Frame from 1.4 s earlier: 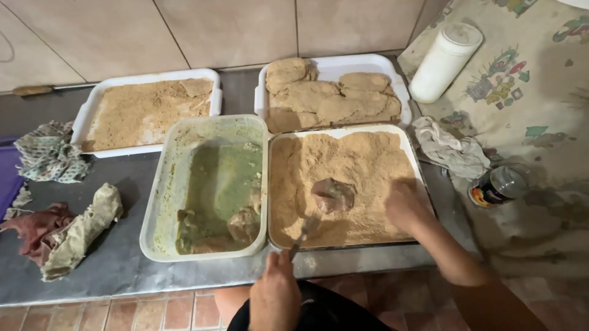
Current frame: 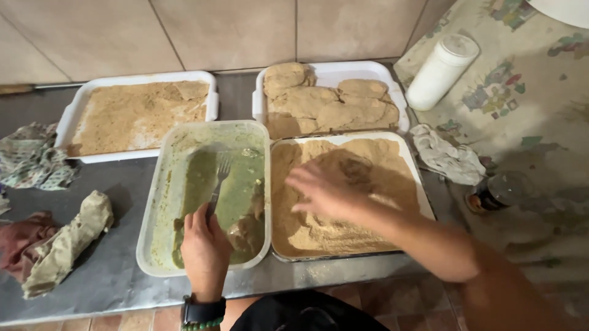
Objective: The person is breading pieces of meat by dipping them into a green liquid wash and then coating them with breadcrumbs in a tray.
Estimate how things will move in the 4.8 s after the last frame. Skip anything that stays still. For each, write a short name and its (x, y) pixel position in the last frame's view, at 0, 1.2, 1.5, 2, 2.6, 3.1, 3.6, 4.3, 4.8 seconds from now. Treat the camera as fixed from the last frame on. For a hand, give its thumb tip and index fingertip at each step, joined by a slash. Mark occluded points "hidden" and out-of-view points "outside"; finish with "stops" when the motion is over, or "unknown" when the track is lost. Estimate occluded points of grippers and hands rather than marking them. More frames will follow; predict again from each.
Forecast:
metal fork: (217, 186) (220, 191) (229, 192) (246, 191) (291, 210) (320, 208) (280, 191) (222, 195) (223, 193)
broad flat meat cutlet: (350, 175) (338, 185) (337, 187) (337, 186) (328, 192) (334, 187) (334, 187) (334, 187) hidden
left hand: (212, 218)/(208, 207) (214, 217)/(211, 208) (217, 219)/(220, 205) (234, 221)/(234, 207) (269, 240)/(285, 221) (311, 221)/(315, 210) (253, 215)/(278, 195) (208, 234)/(216, 200) (209, 234)/(217, 200)
right hand: (295, 210)/(284, 185) (342, 167)/(334, 164) (337, 193)/(340, 187) (349, 202)/(352, 199) (332, 205)/(331, 194) (350, 229)/(367, 172) (355, 170)/(363, 145) (287, 159)/(311, 173) (282, 214)/(287, 207)

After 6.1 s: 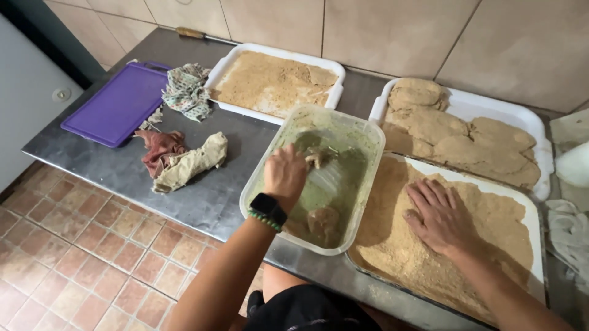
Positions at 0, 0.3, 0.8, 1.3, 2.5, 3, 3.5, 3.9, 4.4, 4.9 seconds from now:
metal fork: (302, 163) (292, 164) (315, 192) hidden (317, 169) (326, 197) (329, 186) (327, 177) stops
small meat piece: (315, 161) (311, 162) (342, 194) (329, 184) (357, 201) (347, 202) (364, 177) (353, 162) stops
left hand: (299, 164)/(298, 163) (282, 168)/(280, 168) (312, 193)/(312, 192) (273, 196)/(274, 196) (313, 190)/(317, 187) (313, 199)/(320, 200) (318, 192)/(325, 195) (321, 198)/(317, 191) stops
right hand: (407, 214)/(407, 188) (406, 213)/(407, 187) (405, 212)/(407, 188) (406, 213)/(407, 188) (411, 222)/(407, 199) (419, 218)/(422, 193) (383, 234)/(392, 211) (434, 207)/(430, 188) (426, 235)/(458, 213) (450, 211)/(442, 198)

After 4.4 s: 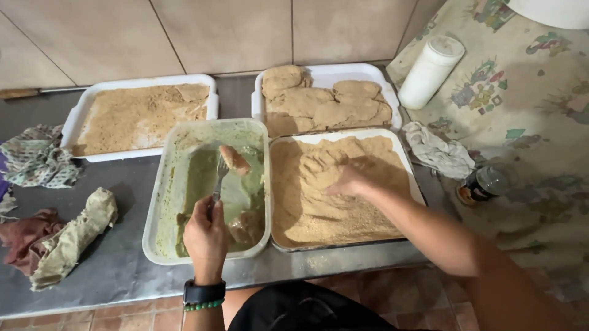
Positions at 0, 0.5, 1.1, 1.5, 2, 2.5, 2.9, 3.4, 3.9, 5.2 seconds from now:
broad flat meat cutlet: (327, 175) (321, 184) (321, 184) (321, 184) (321, 186) (321, 188) (329, 185) (329, 185) (329, 185) (333, 192)
right hand: (322, 191)/(340, 162) (330, 164)/(320, 156) (339, 178)/(324, 161) (291, 176)/(294, 150) (287, 200)/(277, 173) (323, 178)/(311, 178) (338, 141)/(337, 143) (288, 148)/(307, 160) (292, 195)/(291, 190) (328, 199)/(334, 171)

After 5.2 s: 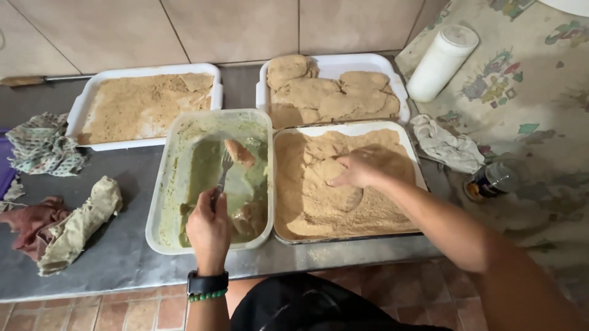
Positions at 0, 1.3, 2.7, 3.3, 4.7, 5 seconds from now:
metal fork: (222, 177) (222, 178) (202, 178) (205, 176) stops
broad flat meat cutlet: (337, 184) hidden hidden (325, 176) (348, 165) (334, 182)
small meat piece: (239, 153) (239, 151) (211, 146) (217, 147) (222, 149) (222, 148)
left hand: (222, 196)/(218, 193) (222, 196)/(219, 192) (206, 195)/(202, 189) stops
right hand: (331, 191)/(339, 163) (326, 164)/(328, 144) (250, 174)/(245, 176) (315, 178)/(319, 181) (342, 158)/(346, 161) (353, 132)/(367, 153)

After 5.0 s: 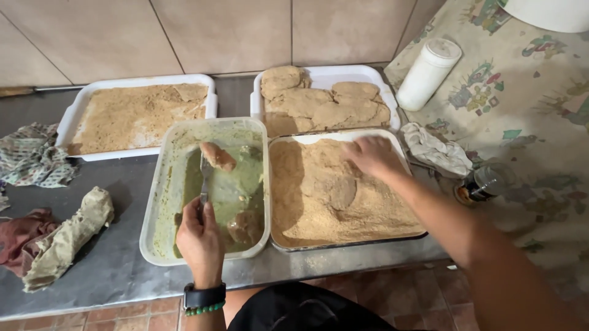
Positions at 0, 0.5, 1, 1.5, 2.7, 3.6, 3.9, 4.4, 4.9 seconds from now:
metal fork: (204, 184) (206, 186) (207, 182) (207, 185) (206, 183) (202, 185) (202, 182) (215, 170) (299, 211)
broad flat meat cutlet: (330, 188) (330, 188) hidden hidden (337, 158) (305, 99) stops
small meat piece: (218, 156) (218, 157) (221, 153) (219, 157) (218, 157) (215, 160) (214, 157) (233, 141) (332, 180)
left hand: (206, 205)/(201, 201) (208, 207)/(203, 202) (210, 203)/(205, 197) (209, 206)/(204, 201) (208, 203)/(204, 198) (205, 207)/(200, 202) (204, 203)/(200, 199) (216, 193)/(213, 186) (289, 230)/(292, 237)
right hand: (347, 140)/(361, 159) (360, 179)/(353, 163) (305, 177)/(298, 162) (309, 186)/(301, 168) (327, 152)/(323, 145) (306, 83)/(304, 82) (304, 93)/(295, 90) (310, 237)/(303, 203) (358, 156)/(368, 151)

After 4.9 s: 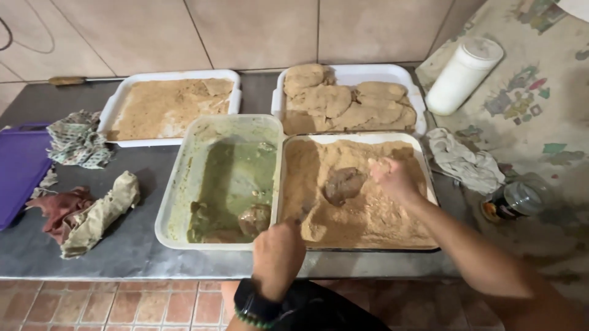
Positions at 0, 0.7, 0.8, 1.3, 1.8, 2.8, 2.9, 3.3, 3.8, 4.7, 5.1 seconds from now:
metal fork: (304, 213) (238, 190) (231, 191) (174, 224) (195, 204) (230, 172) (229, 171) hidden hidden (238, 184) (237, 188)
plump meat piece: (256, 219) (256, 219) (256, 219) (256, 219) (246, 211) (254, 160) (258, 154) (234, 180) (256, 179) (252, 165) (252, 172)
left hand: (291, 231)/(295, 238) (233, 214)/(233, 205) (224, 217)/(224, 207) (151, 241)/(161, 244) (207, 211)/(209, 213) (226, 177)/(226, 173) (223, 179)/(224, 174) (189, 204)/(191, 201) (240, 186)/(244, 187) (235, 199)/(233, 193) (235, 202)/(233, 197)
right hand: (370, 162)/(383, 157) (385, 199)/(373, 191) (373, 190)/(357, 173) (314, 178)/(313, 149) (313, 182)/(313, 155) (315, 178)/(316, 156) (314, 177)/(316, 156) (314, 178)/(316, 155) (314, 178)/(316, 156) (325, 166)/(321, 157) (323, 222)/(326, 177)

